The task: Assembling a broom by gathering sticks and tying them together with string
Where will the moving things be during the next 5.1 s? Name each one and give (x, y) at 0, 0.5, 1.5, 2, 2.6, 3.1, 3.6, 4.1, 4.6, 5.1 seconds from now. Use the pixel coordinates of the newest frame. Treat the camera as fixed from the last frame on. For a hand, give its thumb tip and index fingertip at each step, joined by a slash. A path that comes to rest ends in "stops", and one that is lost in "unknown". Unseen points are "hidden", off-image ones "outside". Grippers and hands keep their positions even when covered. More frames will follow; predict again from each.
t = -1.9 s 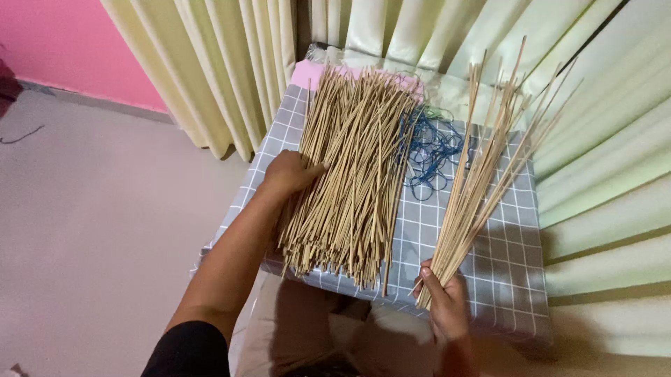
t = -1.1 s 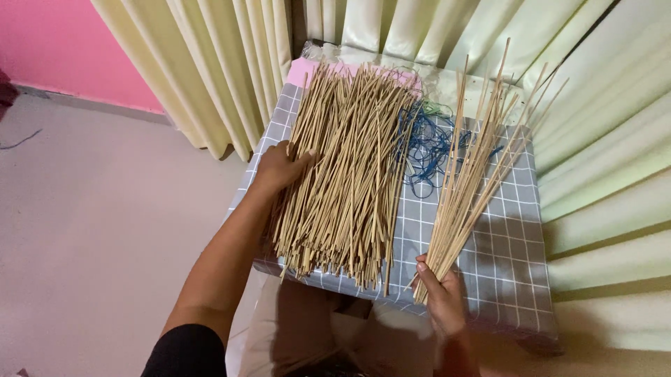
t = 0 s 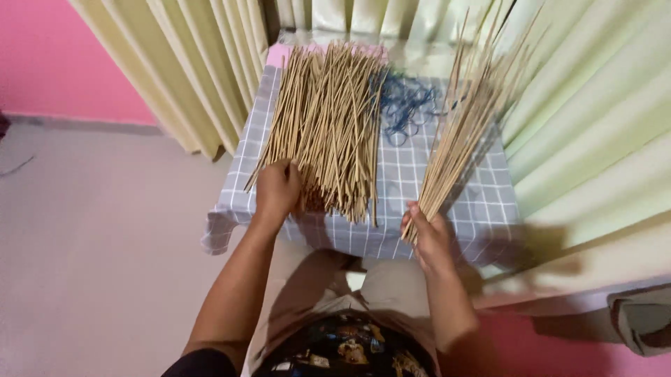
bundle of thin wooden sticks: (459, 141) (418, 159) (412, 148) (417, 135) (422, 149) (419, 151) (434, 151) (432, 153) (413, 148) (421, 137)
thin wooden stick: hidden hidden hidden (374, 162) (313, 139) (281, 148) hidden hidden hidden hidden
left hand: (296, 164)/(298, 178) (345, 204)/(347, 205) (360, 212)/(360, 202) (359, 222)/(363, 215) (331, 196)/(332, 194) (284, 131)/(264, 133) (273, 141)/(273, 137) (266, 124)/(260, 143) (368, 229)/(362, 230) (343, 221)/(349, 217)
right hand: (416, 207)/(410, 207) (389, 225)/(382, 222) (384, 213)/(383, 200) (372, 210)/(367, 203) (381, 217)/(377, 211) (380, 221)/(377, 214) (392, 223)/(389, 218) (392, 222)/(388, 216) (372, 223)/(369, 219) (384, 212)/(378, 209)

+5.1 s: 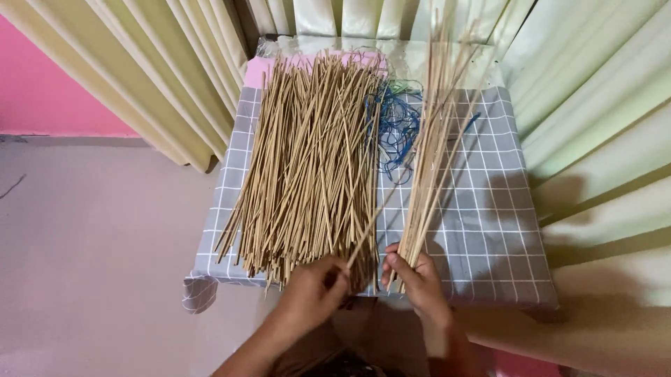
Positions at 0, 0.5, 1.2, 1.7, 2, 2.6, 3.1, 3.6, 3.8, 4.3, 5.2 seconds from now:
bundle of thin wooden sticks: (432, 162) (473, 172) (421, 173) (441, 178) (455, 171) (415, 172) (404, 187) (456, 193) (415, 181) (405, 176) (433, 185)
thin wooden stick: (383, 204) (322, 189) hidden hidden hidden hidden hidden hidden hidden hidden hidden
left hand: (341, 280)/(347, 275) (305, 242)/(300, 230) (376, 281)/(369, 282) (342, 268)/(345, 250) (300, 215)/(291, 217) (357, 241)/(366, 240) (353, 247)/(361, 243) (356, 261)/(360, 255) (383, 290)/(378, 276) (375, 289)/(377, 261) (346, 265)/(342, 252)
right hand: (390, 258)/(384, 253) (415, 254)/(410, 247) (375, 272)/(373, 255) (395, 267)/(391, 256) (406, 267)/(402, 258) (369, 283)/(365, 284) (375, 270)/(367, 274) (412, 253)/(400, 257) (390, 253)/(373, 252) (379, 258)/(360, 248) (394, 258)/(377, 254)

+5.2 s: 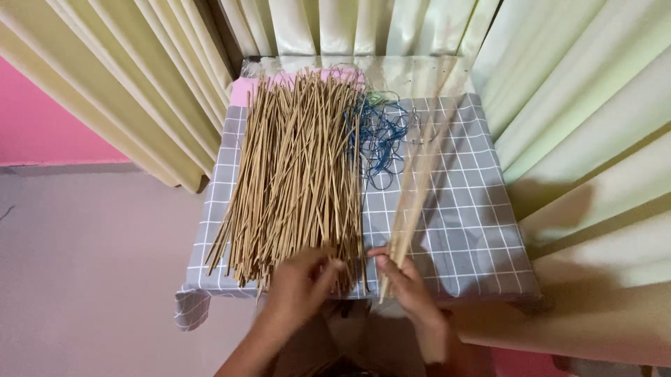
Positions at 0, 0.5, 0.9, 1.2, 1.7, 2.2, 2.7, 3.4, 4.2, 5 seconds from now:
bundle of thin wooden sticks: (416, 186) (408, 184) (441, 184) (391, 183) (412, 181) (420, 176) (428, 184) (417, 175) (409, 189) (402, 203)
left hand: (336, 266)/(332, 254) (337, 274)/(341, 257) (341, 267)/(339, 253) (373, 295)/(373, 287) (364, 290)/(372, 283) (340, 280)/(345, 270) (303, 252)/(302, 241) (354, 273)/(355, 261) (353, 256)/(361, 257) (347, 288)/(353, 286)
right hand: (384, 258)/(369, 256) (385, 258)/(372, 252) (399, 256)/(380, 257) (376, 263)/(355, 266) (375, 266)/(356, 263) (396, 257)/(378, 264) (405, 255)/(388, 261) (391, 260)/(374, 266) (394, 252)/(379, 265) (373, 272)/(354, 273)

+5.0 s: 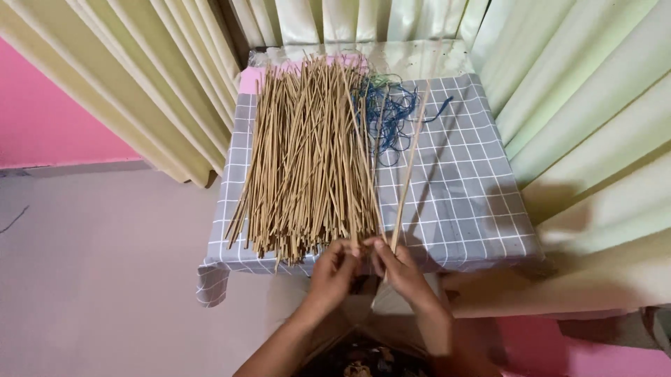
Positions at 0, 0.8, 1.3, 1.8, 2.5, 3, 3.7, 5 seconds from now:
bundle of thin wooden sticks: (406, 178) (391, 155) (382, 166) (431, 183) (403, 175) (401, 169) (443, 175) (428, 173)
thin wooden stick: (349, 168) (280, 169) (288, 163) (335, 139) hidden hidden hidden hidden
left hand: (356, 256)/(362, 254) (286, 244)/(294, 239) (294, 236)/(302, 231) (326, 226)/(332, 223) (373, 228)/(377, 219) (358, 234)/(361, 230) (337, 231)/(337, 223) (366, 233)/(370, 230)
right hand: (380, 243)/(363, 246) (387, 212)/(389, 199) (374, 221)/(373, 199) (412, 220)/(406, 214) (379, 219)/(376, 215) (380, 222)/(370, 222) (428, 214)/(415, 210) (411, 216)/(400, 204)

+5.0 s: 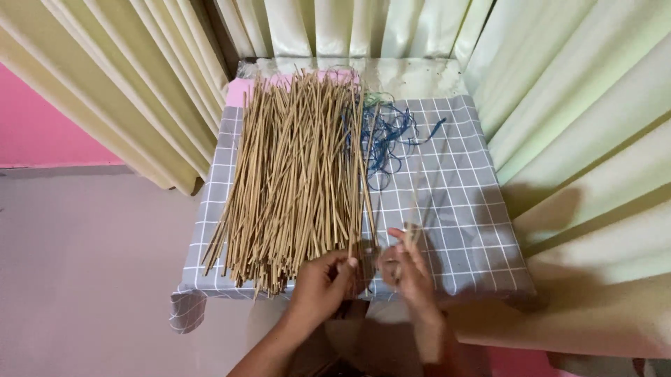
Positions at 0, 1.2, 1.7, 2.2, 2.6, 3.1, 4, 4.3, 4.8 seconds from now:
bundle of thin wooden sticks: (417, 199) (372, 199) (416, 205) (426, 210) hidden hidden hidden hidden hidden
left hand: (350, 265)/(355, 260) (351, 274)/(356, 273) (295, 247)/(289, 241) (277, 265)/(280, 261) (207, 255)/(208, 253) (224, 227)/(224, 234) (233, 223)/(232, 216) (233, 224)/(234, 225) (239, 213)/(234, 221)
right hand: (398, 246)/(388, 229) (374, 253)/(348, 241) (410, 242)/(408, 218) (405, 230)/(404, 205) (372, 233)/(373, 214) (381, 265)/(378, 247) (416, 250)/(400, 242) (461, 237)/(430, 232) (464, 232)/(433, 228)

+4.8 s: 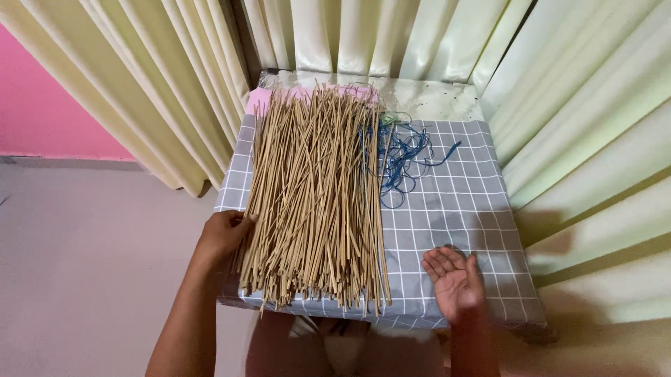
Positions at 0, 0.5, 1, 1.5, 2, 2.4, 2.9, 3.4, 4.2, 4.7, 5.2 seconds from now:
bundle of thin wooden sticks: hidden (246, 201) (244, 193) (244, 187) (239, 186) (234, 180) (228, 174) (220, 157) (118, 167) (89, 231) (158, 244)
left hand: (254, 217)/(247, 224) (251, 221)/(247, 231) (247, 224)/(245, 229) (243, 217)/(239, 221) (239, 213)/(242, 224) (229, 212)/(238, 215) (232, 201)/(232, 219) (226, 199)/(225, 218) (216, 216)/(222, 230) (169, 245)/(180, 274) (280, 282)/(316, 284)
right hand: (475, 256)/(445, 248) (475, 259)/(444, 251) (474, 258)/(444, 252) (474, 259)/(445, 252) (471, 258)/(443, 252) (471, 256)/(442, 251) (470, 258)/(441, 252) (469, 260)/(440, 252) (472, 260)/(445, 252) (479, 255)/(455, 254) (315, 335)/(306, 302)

